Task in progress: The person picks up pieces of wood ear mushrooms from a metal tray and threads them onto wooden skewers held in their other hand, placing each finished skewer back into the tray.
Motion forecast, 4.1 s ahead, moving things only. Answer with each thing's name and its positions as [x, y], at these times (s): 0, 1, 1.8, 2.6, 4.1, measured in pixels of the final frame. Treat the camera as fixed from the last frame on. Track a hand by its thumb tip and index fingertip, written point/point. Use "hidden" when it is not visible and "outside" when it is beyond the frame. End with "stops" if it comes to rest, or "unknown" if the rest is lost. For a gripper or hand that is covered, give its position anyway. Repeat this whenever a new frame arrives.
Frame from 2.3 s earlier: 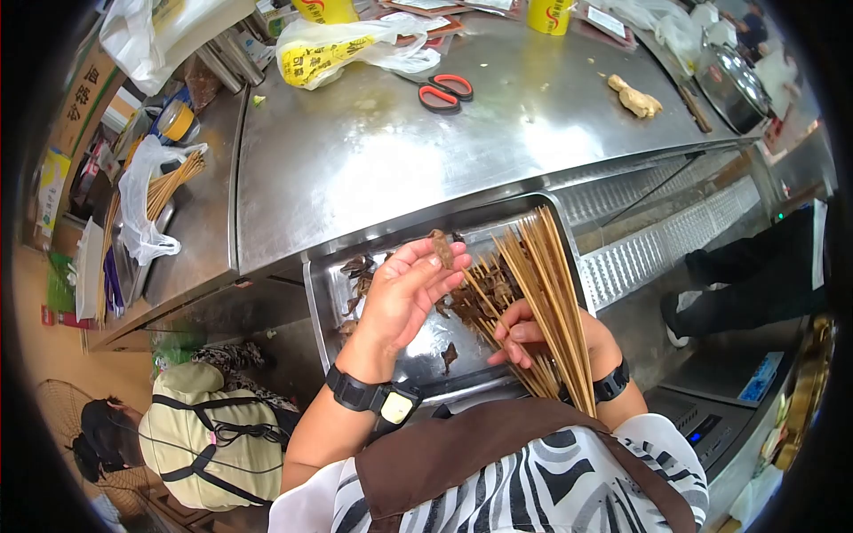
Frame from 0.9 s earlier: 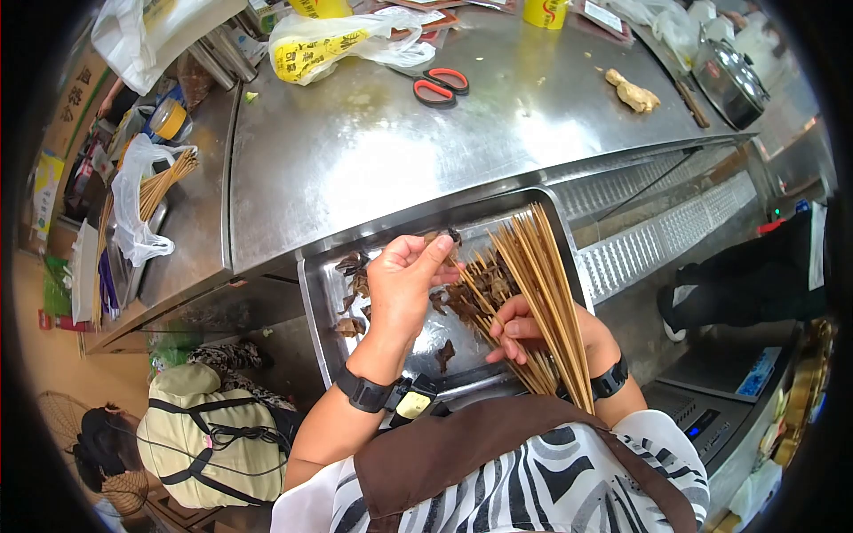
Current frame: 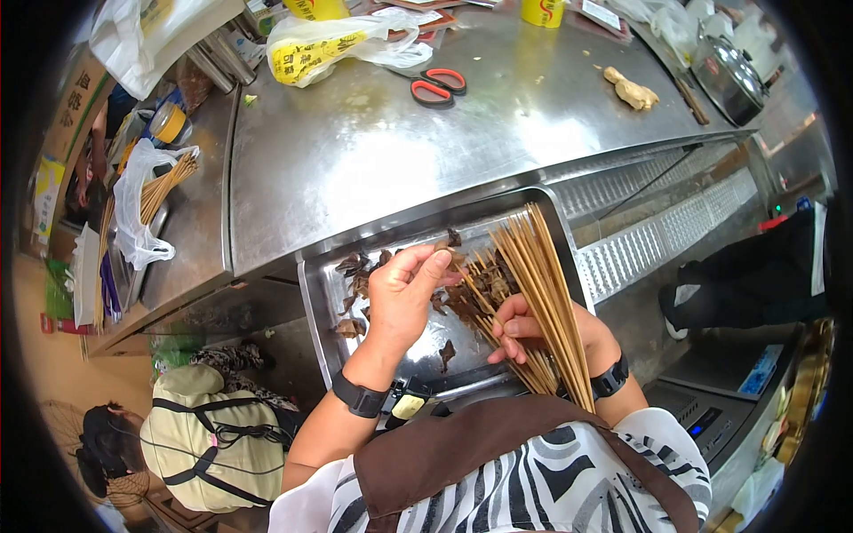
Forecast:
bundle of wooden skewers: [548, 301] [547, 321] [538, 311] [545, 299] [549, 298]
single wooden skewer: [481, 296] [484, 300] hidden [491, 319] [482, 306]
light brown mushroom piece: [446, 264] hidden hidden [480, 295] [475, 297]
left hand: [443, 255]/[448, 248] [433, 252]/[431, 244] [449, 273]/[451, 268] [469, 291]/[469, 281] [454, 250]/[450, 229]

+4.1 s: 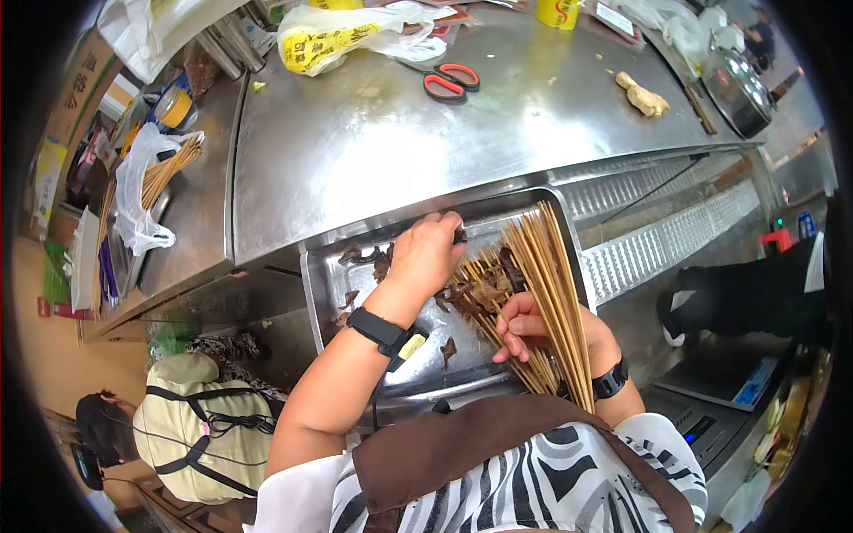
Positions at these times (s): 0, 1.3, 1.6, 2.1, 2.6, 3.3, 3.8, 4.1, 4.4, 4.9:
single wooden skewer: [488, 304] [485, 300] [485, 300] [486, 302] [487, 304] [492, 306] [494, 308] [498, 318] [493, 316] [495, 309]
light brown mushroom piece: [481, 294] [479, 296] [480, 296] [481, 298] [483, 300] [486, 296] [488, 297] [492, 311] [486, 307] [488, 304]
dark wood ear mushroom piece: [460, 235] [450, 250] [455, 253] [457, 260] [466, 270] [476, 273] [481, 280] [481, 293] [474, 290] hidden
left hand: [460, 246]/[457, 225] [448, 263]/[450, 253] [453, 262]/[453, 254] [446, 256]/[450, 248] [454, 267]/[459, 261] [463, 273]/[465, 266] [466, 277]/[469, 273] [471, 287]/[474, 283] [469, 286]/[471, 280] [474, 282]/[472, 276]

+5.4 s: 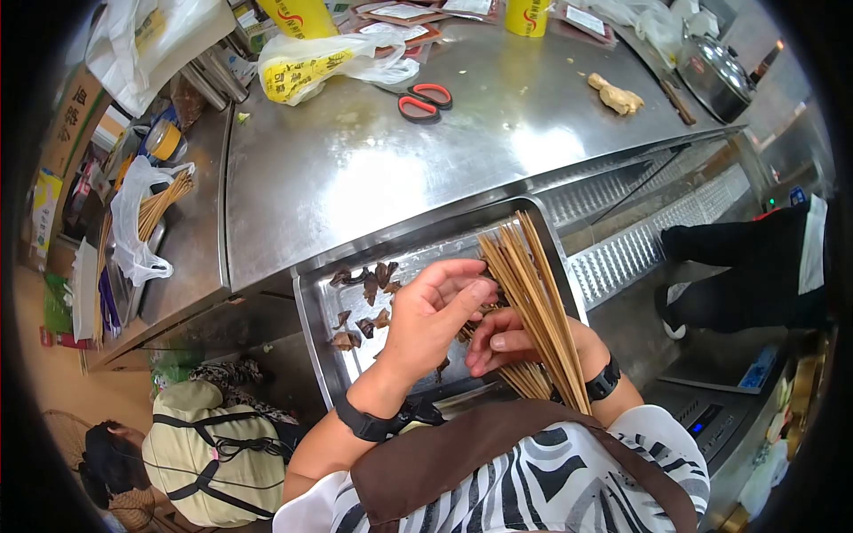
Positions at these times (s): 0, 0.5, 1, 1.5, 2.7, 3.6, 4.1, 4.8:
single wooden skewer: hidden [491, 324] [468, 328] [470, 324] stops
dark wood ear mushroom piece: [356, 280] [356, 280] [356, 280] [351, 275] [415, 271] [415, 278] [415, 276] [436, 288]
left hand: [480, 287]/[479, 264] [469, 294]/[466, 294] [355, 303]/[352, 297] [353, 283]/[346, 270] [418, 278]/[419, 261] [411, 281]/[420, 272] [410, 279]/[420, 269] [431, 293]/[440, 284]

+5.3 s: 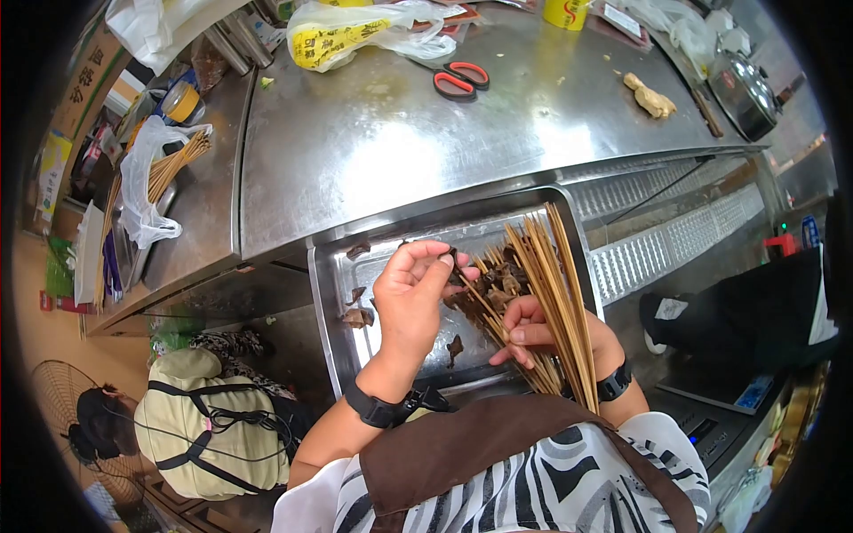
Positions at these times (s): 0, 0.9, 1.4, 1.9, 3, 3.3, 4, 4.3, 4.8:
single wooden skewer: [488, 305] [489, 305] [491, 306] [501, 321] [491, 315] [491, 310] [488, 302] stops
dark wood ear mushroom piece: [450, 259] [455, 269] [461, 266] [487, 302] hidden hidden hidden hidden hidden
brown wood ear mushroom piece: [357, 249] [357, 249] [357, 249] [357, 249] [406, 243] [420, 242] [446, 253] [455, 263] [451, 260]
left hand: [445, 259]/[435, 242] [447, 255]/[454, 249] [461, 263]/[466, 264] [480, 287]/[486, 287] [371, 262]/[370, 251] [420, 253]/[422, 238] [445, 264]/[450, 250] [453, 271]/[455, 262] [440, 260]/[438, 243]

